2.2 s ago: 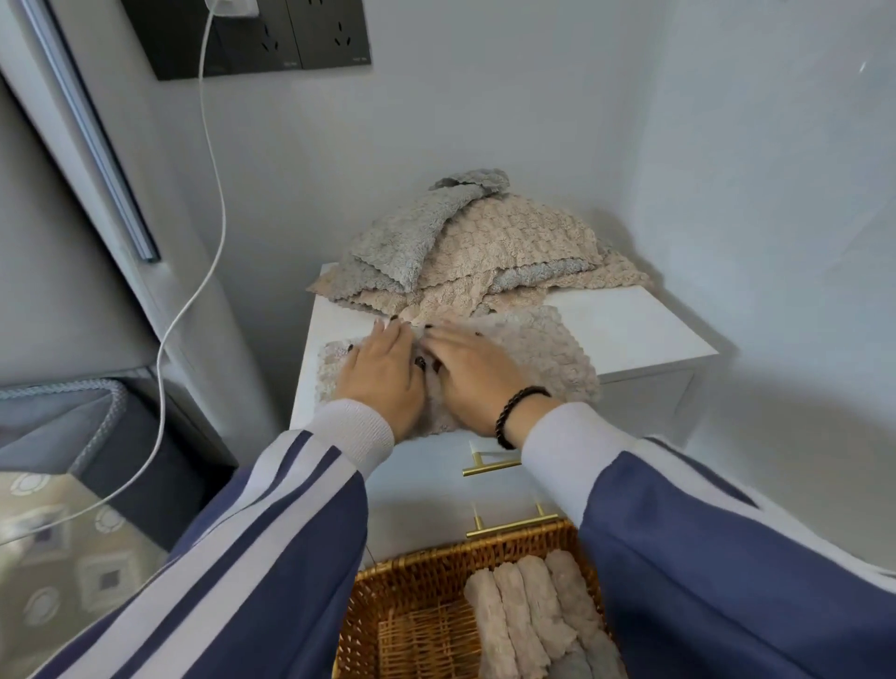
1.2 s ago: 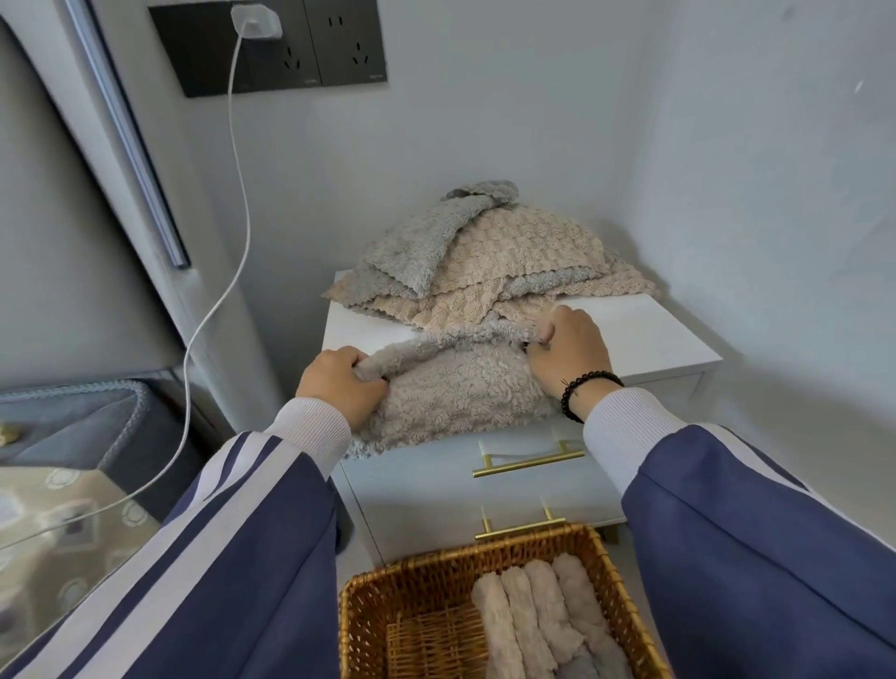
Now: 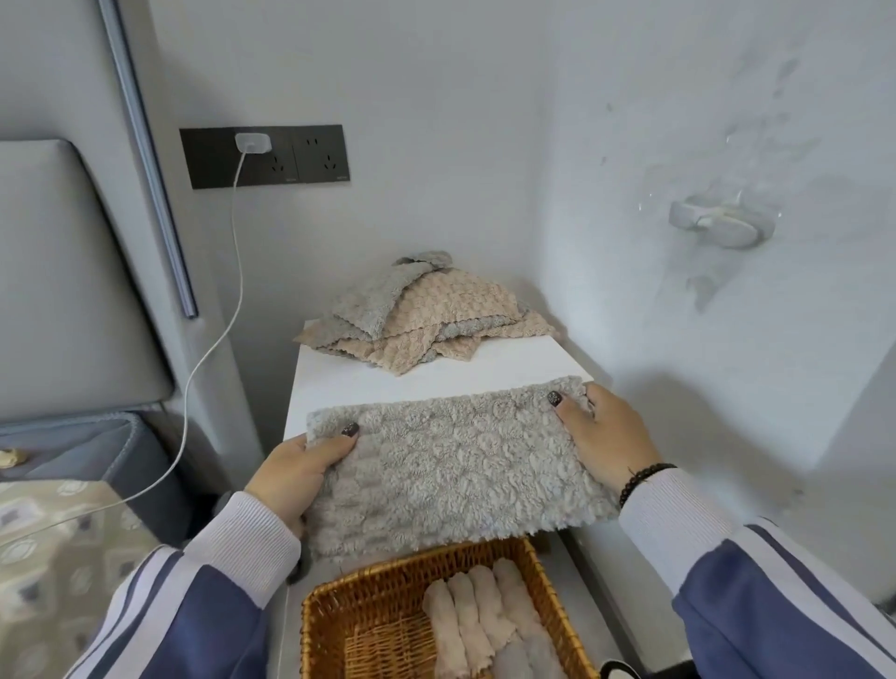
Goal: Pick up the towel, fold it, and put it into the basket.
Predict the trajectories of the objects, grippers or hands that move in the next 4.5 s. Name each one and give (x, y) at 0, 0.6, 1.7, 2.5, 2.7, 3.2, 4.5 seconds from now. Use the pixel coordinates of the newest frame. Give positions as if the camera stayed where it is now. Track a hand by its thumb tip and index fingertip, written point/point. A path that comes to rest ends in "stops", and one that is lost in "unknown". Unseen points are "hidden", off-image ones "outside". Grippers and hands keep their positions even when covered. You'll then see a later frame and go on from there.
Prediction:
gray textured towel: (456, 469) (428, 465) (360, 436) (400, 448) (426, 471) (431, 472) (416, 424)
left hand: (357, 438)/(363, 446) (384, 422)/(402, 429) (318, 411)/(347, 401) (378, 410)/(405, 404) (407, 428)/(438, 425) (409, 427)/(432, 419) (373, 413)/(392, 405)
right hand: (557, 393)/(581, 422) (461, 396)/(476, 424) (428, 462)/(412, 421) (413, 447)/(417, 398) (404, 450)/(429, 408) (449, 433)/(441, 402) (498, 413)/(482, 414)

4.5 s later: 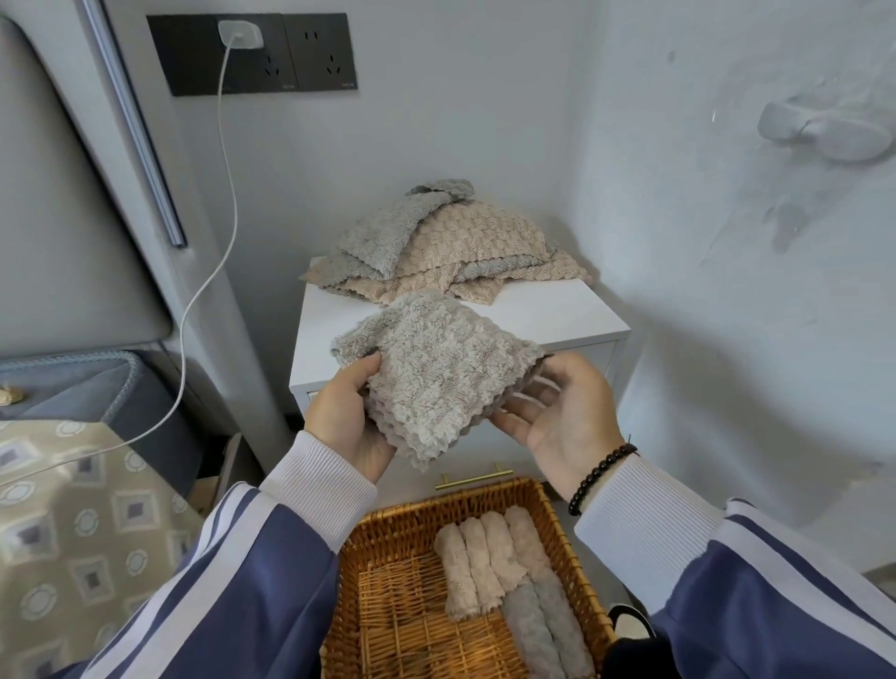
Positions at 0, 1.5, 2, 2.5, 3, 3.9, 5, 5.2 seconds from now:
gray textured towel: (437, 372) (486, 403) (480, 462) (486, 560) (477, 572) (484, 635) (496, 628) (503, 623)
left hand: (388, 359)/(409, 350) (432, 443)/(446, 374) (443, 432)/(445, 434) (455, 588)/(464, 531) (464, 578)/(469, 543) (472, 621)/(479, 617) (490, 560)/(436, 545) (482, 556)/(439, 540)
right hand: (532, 363)/(513, 364) (546, 426)/(501, 380) (511, 406)/(535, 438) (515, 585)/(487, 529) (473, 584)/(467, 537) (482, 645)/(481, 653) outside/(487, 673) outside/(477, 660)

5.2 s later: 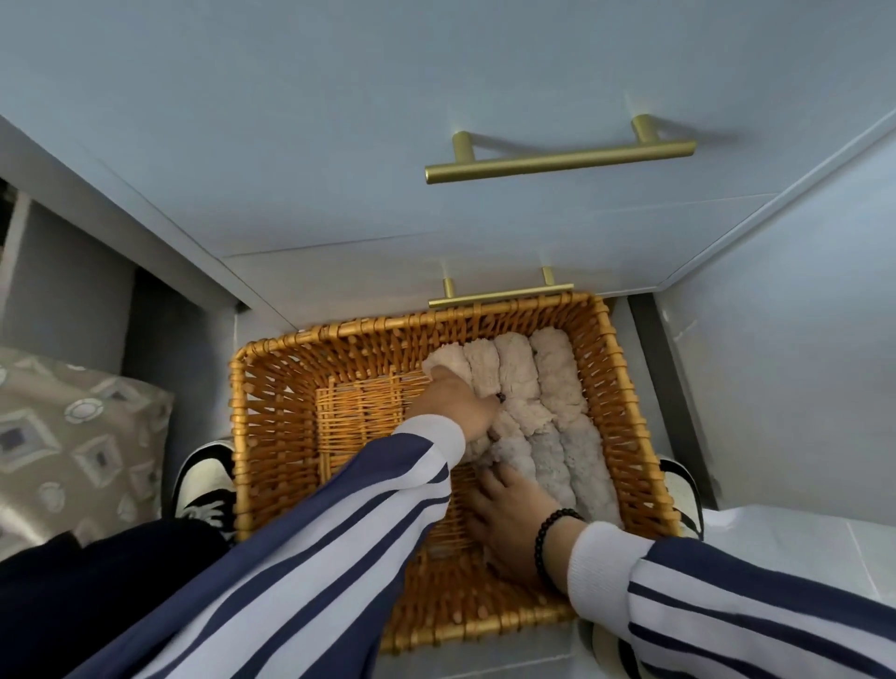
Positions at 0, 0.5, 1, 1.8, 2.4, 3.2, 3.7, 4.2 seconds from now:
gray textured towel: (510, 476) (521, 489) (528, 486) (516, 470) stops
left hand: (490, 393)/(428, 362) (519, 419)/(440, 369) (506, 419)/(435, 372) (483, 448)/(445, 433) unknown
right hand: (479, 542)/(468, 504) (493, 537)/(480, 467) (502, 538)/(482, 483) (666, 540)/(632, 474) unknown

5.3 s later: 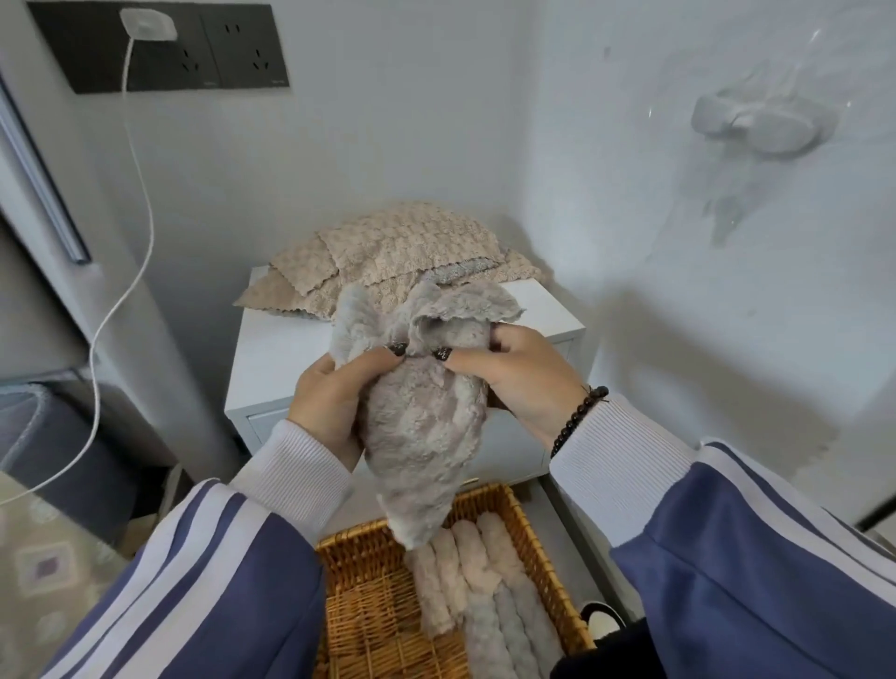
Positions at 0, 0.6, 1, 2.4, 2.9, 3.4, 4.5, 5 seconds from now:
gray textured towel: (424, 399) (446, 421) (416, 457) (373, 397) (358, 364) (367, 369) (379, 356) (385, 344)
left hand: (402, 357)/(400, 342) (389, 359)/(382, 336) (393, 392)/(406, 398) (269, 331)/(279, 350) (264, 305)/(270, 310) (277, 334)/(272, 316) (295, 335)/(274, 302) (281, 318)/(279, 297)
right hand: (430, 355)/(446, 360) (492, 308)/(474, 326) (401, 363)/(412, 386) (464, 308)/(469, 323) (469, 276)/(475, 288) (437, 303)/(444, 298) (440, 292)/(434, 276) (446, 284)/(439, 273)

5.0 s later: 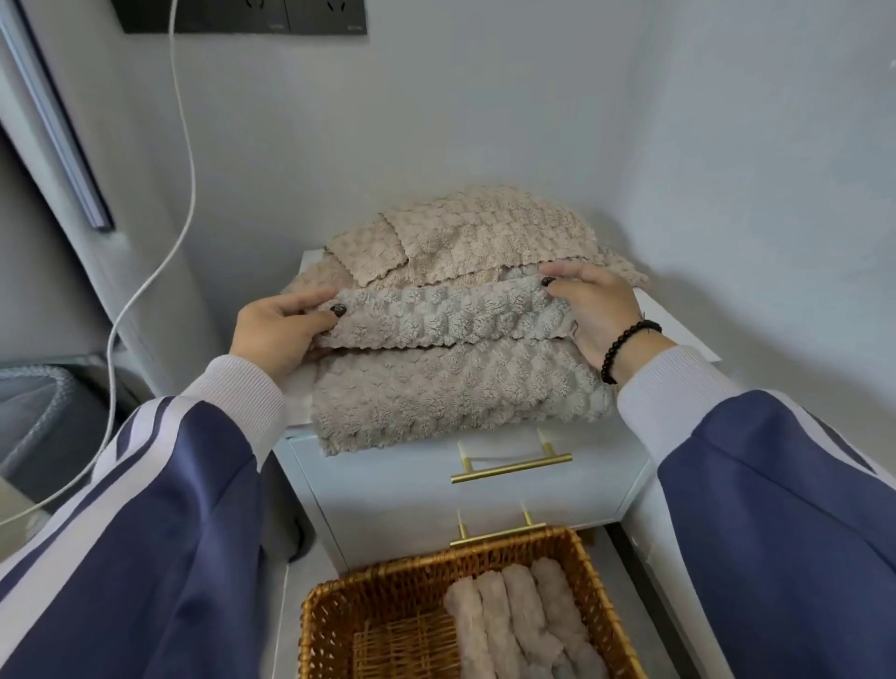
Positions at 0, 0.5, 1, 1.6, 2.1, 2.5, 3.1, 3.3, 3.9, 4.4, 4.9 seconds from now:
gray textured towel: (459, 357) (459, 371) (457, 378) (452, 346) (462, 352) (464, 371) (466, 361) (465, 360) (450, 366) stops
left hand: (337, 317)/(338, 290) (325, 352)/(321, 311) (327, 383)/(344, 337) (344, 345)/(351, 318) (306, 324)/(319, 295) (322, 392)/(348, 358) (352, 392)/(352, 340) (351, 390)/(346, 340) (364, 324)/(368, 301) (409, 344)/(385, 310) (385, 350)/(351, 334)
right hand: (542, 288)/(537, 274) (575, 332)/(559, 320) (553, 385)/(547, 351) (526, 354)/(524, 321) (588, 309)/(568, 293) (597, 356)/(581, 334) (604, 344)/(585, 297) (600, 338)/(585, 295) (540, 306)/(524, 279) (475, 338)/(490, 299) (518, 330)/(541, 313)

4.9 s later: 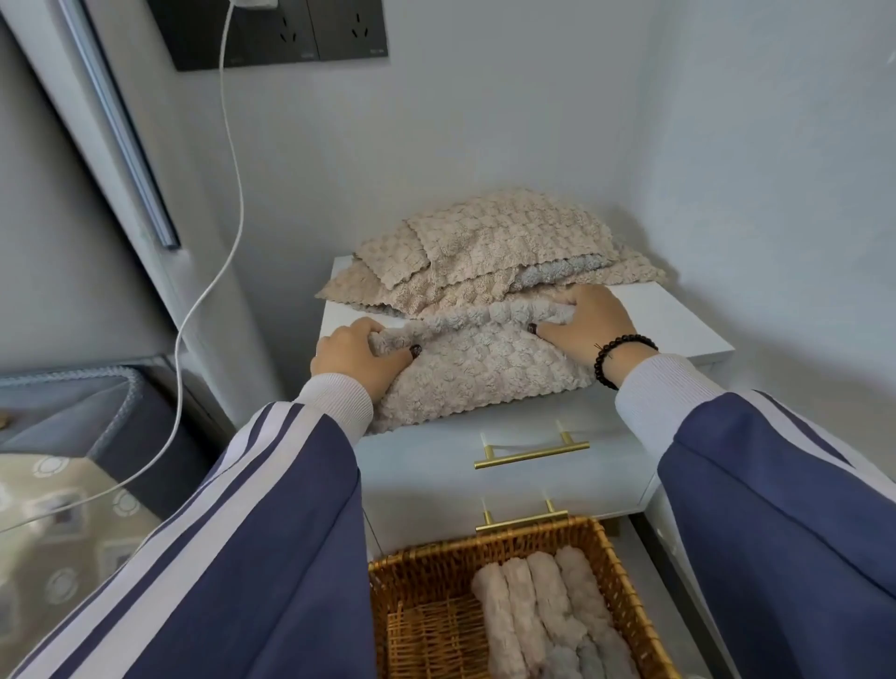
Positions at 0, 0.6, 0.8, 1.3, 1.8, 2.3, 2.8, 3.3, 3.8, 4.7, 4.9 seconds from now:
gray textured towel: (473, 361) (498, 379) (525, 418) (507, 463) (483, 448) (483, 435) (502, 423) (535, 502) (511, 408) (593, 415) (598, 428)
left hand: (411, 345)/(380, 331) (357, 345)/(366, 334) (349, 388)/(372, 390) (399, 389)/(413, 404) (438, 351)/(509, 386) (454, 379)/(470, 383) (442, 383)/(441, 384) (518, 494)/(519, 455) (461, 385)/(466, 372) (487, 470)/(509, 368) (488, 470)/(512, 380)
right hand: (535, 324)/(557, 308) (623, 338)/(615, 306) (677, 345)/(649, 321) (624, 352)/(645, 334) (482, 401)/(492, 376) (529, 396)/(529, 345) (514, 399)/(546, 355) (566, 484)/(546, 411) (542, 434)/(528, 413) (663, 415)/(576, 358) (687, 446)/(617, 382)

